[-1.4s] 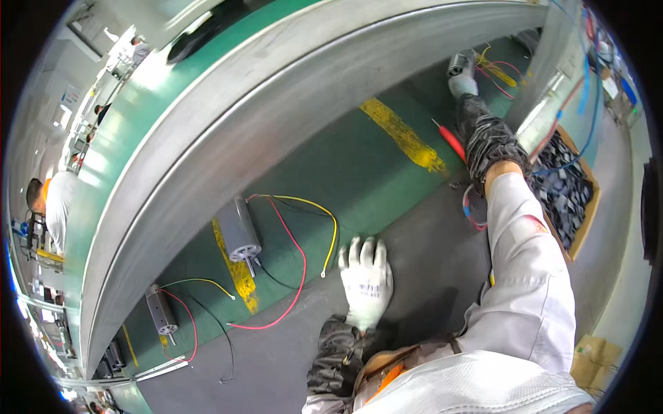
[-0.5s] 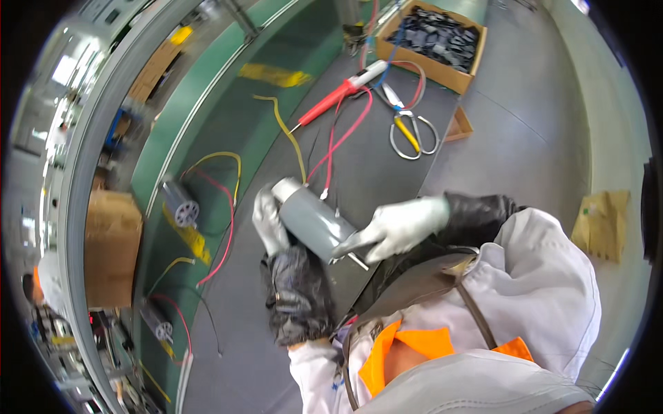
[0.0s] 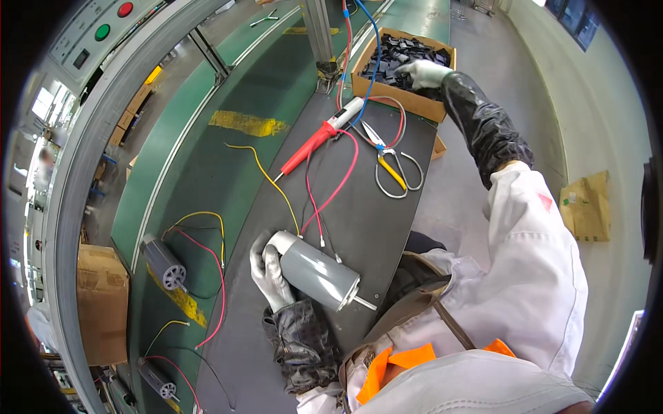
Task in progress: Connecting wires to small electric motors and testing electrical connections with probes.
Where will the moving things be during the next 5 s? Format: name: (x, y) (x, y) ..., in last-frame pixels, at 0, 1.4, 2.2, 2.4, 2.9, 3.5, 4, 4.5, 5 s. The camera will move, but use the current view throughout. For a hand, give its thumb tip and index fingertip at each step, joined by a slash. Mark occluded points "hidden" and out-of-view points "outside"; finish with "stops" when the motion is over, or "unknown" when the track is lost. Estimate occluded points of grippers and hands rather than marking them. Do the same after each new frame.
grey electric motor with wires: (315, 271) (317, 266) (341, 270) (342, 270) (343, 264) (343, 259) (345, 259) (337, 253) (336, 260)
small black plastic cover: hidden hidden (321, 234) (317, 236) (317, 232) (320, 230) (313, 229) (306, 227) (302, 237)
left hand: (268, 246)/(269, 233) (271, 236)/(269, 225) (291, 242)/(296, 231) (292, 241)/(297, 230) (303, 236)/(298, 224) (309, 231)/(301, 222) (306, 229)/(296, 221) (294, 240)/(290, 222) (291, 252)/(282, 238)
right hand: (413, 82)/(397, 70) (366, 205)/(353, 199) (327, 223)/(317, 223) (324, 225)/(312, 224) (322, 226)/(295, 204) (325, 230)/(325, 233) (310, 228)/(300, 212) (315, 212)/(306, 209) (310, 233)/(298, 227)

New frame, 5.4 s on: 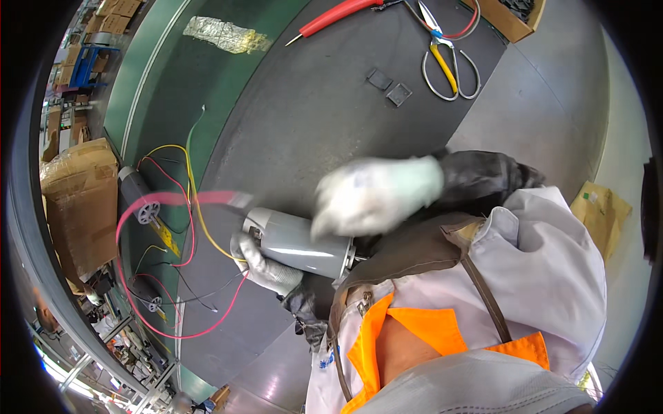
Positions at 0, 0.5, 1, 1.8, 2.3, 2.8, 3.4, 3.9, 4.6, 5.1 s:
grey electric motor with wires: (298, 243) (321, 194) (322, 187) (312, 179) (310, 173) (309, 171) (308, 160) (315, 150) (321, 143) (295, 140)
small black plastic cover: (379, 79) (366, 70) (299, 149) (295, 142) (294, 140) (296, 139) (295, 136) (294, 134) (293, 131) hidden
left hand: (239, 239)/(247, 224) (260, 167)/(276, 153) (269, 151)/(278, 140) (269, 150)/(276, 129) (270, 146)/(275, 127) (273, 142)/(271, 128) (278, 137)/(270, 129) (272, 134)/(257, 125) (273, 147)/(269, 127) (316, 198)/(289, 188)
right hand: (340, 228)/(325, 230) (374, 80)/(366, 63) (302, 132)/(283, 127) (293, 129)/(276, 119) (292, 129)/(278, 118) (295, 127)/(290, 115) (308, 124)/(283, 108) (291, 121)/(282, 109) (303, 110)/(294, 109) (353, 179)/(303, 147)

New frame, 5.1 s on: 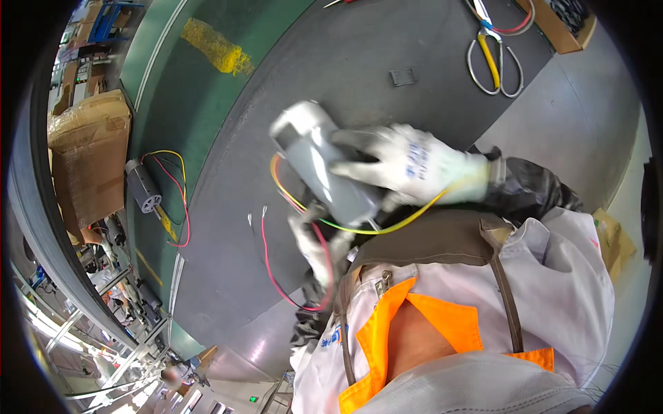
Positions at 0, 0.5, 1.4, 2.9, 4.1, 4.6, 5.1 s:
grey electric motor with wires: (324, 164) (181, 49) stops
blue test lead with clip: outside outside (386, 53) (515, 38) outside outside outside
left hand: (336, 209)/(310, 193) (182, 111)/(194, 99) (338, 231)/(340, 213) (343, 68)/(350, 62) (347, 58)/(367, 44) (340, 59)/(361, 49) (362, 48)/(379, 37)
right hand: (377, 200)/(331, 162) (415, 67)/(399, 46) (360, 145)/(358, 143) (388, 90)/(357, 41) (413, 66)/(381, 49) outside outside

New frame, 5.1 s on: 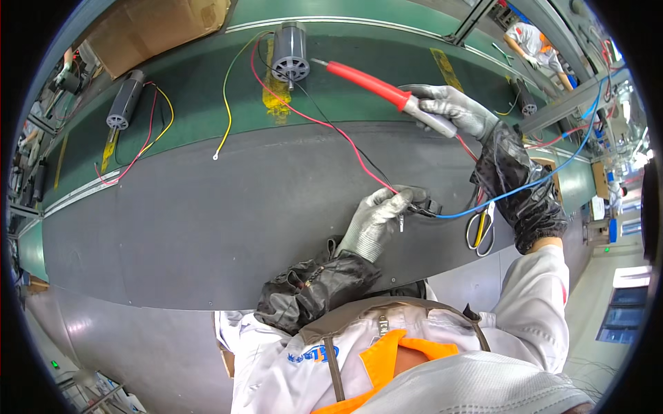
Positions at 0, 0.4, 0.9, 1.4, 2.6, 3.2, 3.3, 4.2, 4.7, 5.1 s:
red and white test probe: (390, 94) (363, 100) (383, 109) (487, 163) stops
blue test lead with clip: (523, 188) (535, 174) (481, 182) (481, 176) (515, 168) stops
left hand: (406, 193)/(416, 193) (409, 186)/(421, 186) (387, 189)/(402, 189) (379, 183)/(401, 193) (315, 211)/(316, 185) (438, 195)/(450, 182) (439, 194)/(448, 182) (399, 159)/(395, 141) (402, 159)/(400, 145) (401, 158)/(400, 145)
right hand: (420, 108)/(401, 93) (388, 109)/(372, 91) (410, 121)/(396, 102) (497, 189)/(501, 168) (445, 190)/(442, 177) (476, 184)/(478, 173) (471, 183)/(474, 170) (410, 135)/(401, 123) (406, 128)/(397, 120) (408, 128)/(401, 119)

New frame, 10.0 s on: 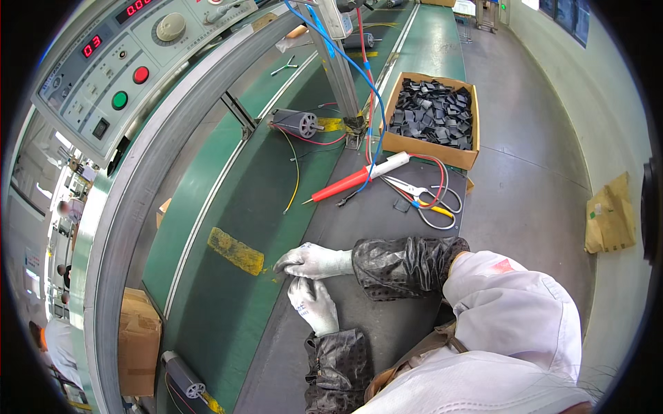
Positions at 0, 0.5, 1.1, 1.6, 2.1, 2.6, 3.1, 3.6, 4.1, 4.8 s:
grey electric motor with wires: (294, 122) (294, 122) (294, 122) (263, 151) (272, 142) (324, 329) (351, 327) (332, 333) (331, 338) (335, 333)
small black plastic cover: (402, 205) (402, 205) (402, 205) (402, 205) (402, 205) (402, 205) (370, 251) (330, 303) (307, 320) (315, 315)
right hand: (288, 270)/(279, 269) (289, 271)/(278, 270) (293, 262)/(282, 260) (301, 143)/(292, 120) (295, 136)/(294, 132) (353, 336)/(333, 297) (404, 195)/(393, 188) (344, 283)/(333, 281) (317, 302)/(313, 303) (325, 302)/(322, 301)

